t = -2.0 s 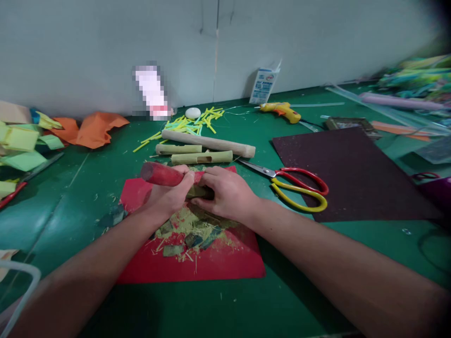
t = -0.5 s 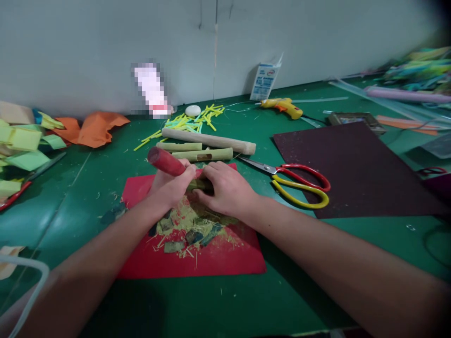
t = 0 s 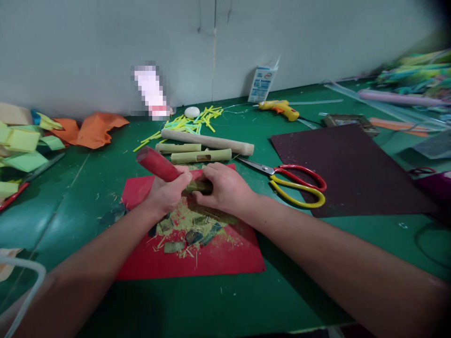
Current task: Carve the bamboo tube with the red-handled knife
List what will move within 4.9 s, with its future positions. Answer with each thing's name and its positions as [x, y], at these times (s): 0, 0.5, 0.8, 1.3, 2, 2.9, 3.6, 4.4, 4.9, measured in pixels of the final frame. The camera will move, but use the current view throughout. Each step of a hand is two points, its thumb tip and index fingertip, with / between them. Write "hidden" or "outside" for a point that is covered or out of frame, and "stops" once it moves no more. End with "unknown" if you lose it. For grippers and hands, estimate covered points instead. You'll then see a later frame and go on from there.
red-handled carving knife: [165, 171] [170, 171] [170, 173] [166, 171] [168, 168] hidden [161, 189] [252, 149] [263, 154]
right hand: [195, 192]/[207, 187] [194, 195]/[205, 186] [193, 194]/[207, 189] [195, 194]/[207, 186] [197, 194]/[206, 185] [204, 198]/[203, 189] [207, 180]/[205, 166] [234, 151]/[236, 141] [239, 141]/[236, 146]

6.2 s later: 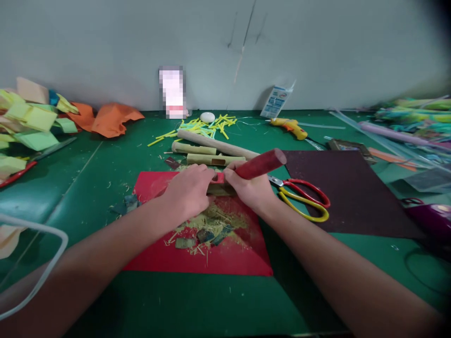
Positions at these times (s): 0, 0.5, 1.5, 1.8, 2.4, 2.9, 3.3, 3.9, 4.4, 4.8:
red-handled carving knife: [251, 169] [248, 166] [241, 161] [243, 160] [229, 167] [242, 160] [241, 159] [238, 169] [244, 159] [241, 162]
left hand: [209, 192]/[210, 186] [209, 193]/[210, 186] [214, 193]/[215, 184] [217, 194]/[217, 183] [220, 191]/[217, 190] stops
right hand: [226, 171]/[230, 180] [223, 171]/[226, 178] [222, 168]/[228, 173] [223, 168]/[231, 173] [214, 172]/[223, 179] [223, 167]/[232, 174] [222, 167]/[231, 173] [217, 169]/[224, 178] [223, 167]/[232, 175] [221, 170]/[230, 176]

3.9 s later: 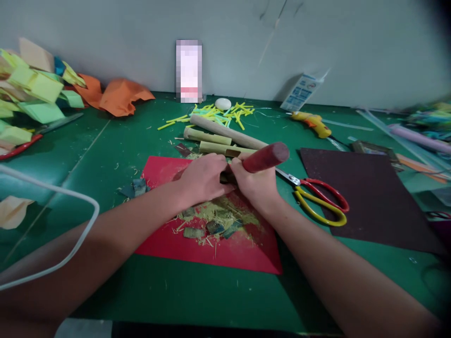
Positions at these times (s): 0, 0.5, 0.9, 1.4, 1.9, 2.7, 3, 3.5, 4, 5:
red-handled carving knife: [256, 162] [266, 153] [262, 155] [263, 152] [267, 154] [270, 154] [268, 154] [259, 167] [268, 154] [270, 155]
right hand: [233, 161]/[239, 171] [240, 158]/[249, 168] [237, 161]/[247, 169] [238, 159]/[248, 168] [241, 160]/[249, 171] [242, 159]/[252, 171] [241, 159]/[250, 170] [234, 162]/[241, 172] [241, 158]/[251, 169] [242, 158]/[249, 172]

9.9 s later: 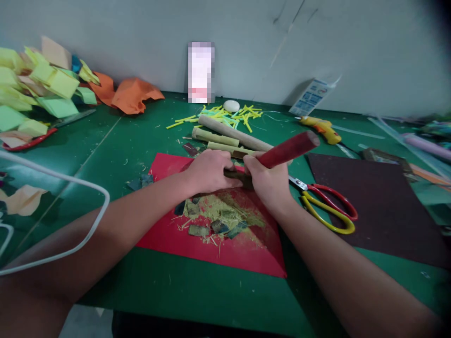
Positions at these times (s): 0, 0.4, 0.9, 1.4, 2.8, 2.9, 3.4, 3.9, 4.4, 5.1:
red-handled carving knife: [275, 156] [271, 159] [276, 156] [278, 153] [270, 160] [280, 157] [272, 158] [286, 163] [290, 164] [284, 165]
right hand: [247, 160]/[257, 171] [245, 162]/[256, 173] [247, 159]/[255, 172] [249, 160]/[259, 171] [244, 165]/[254, 176] [249, 162]/[256, 174] [244, 165]/[253, 175] [261, 150]/[250, 168] [270, 146]/[263, 161] [260, 155]/[259, 164]

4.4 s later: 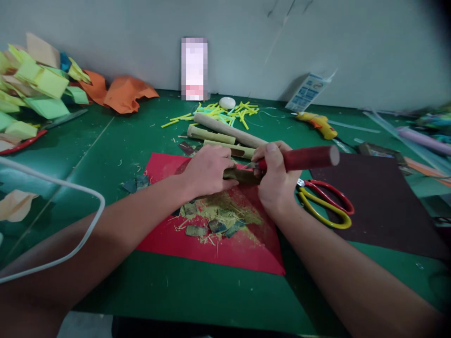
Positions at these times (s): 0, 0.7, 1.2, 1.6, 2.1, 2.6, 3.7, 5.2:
red-handled carving knife: [288, 161] [282, 162] [272, 169] [283, 160] [270, 161] [266, 143] [274, 146] [271, 145]
right hand: [267, 143]/[260, 159] [257, 153]/[256, 162] [252, 156]/[249, 169] [259, 153]/[256, 165] [247, 154]/[248, 163] [247, 146]/[251, 156] [250, 146]/[248, 157] [246, 145]/[248, 157]

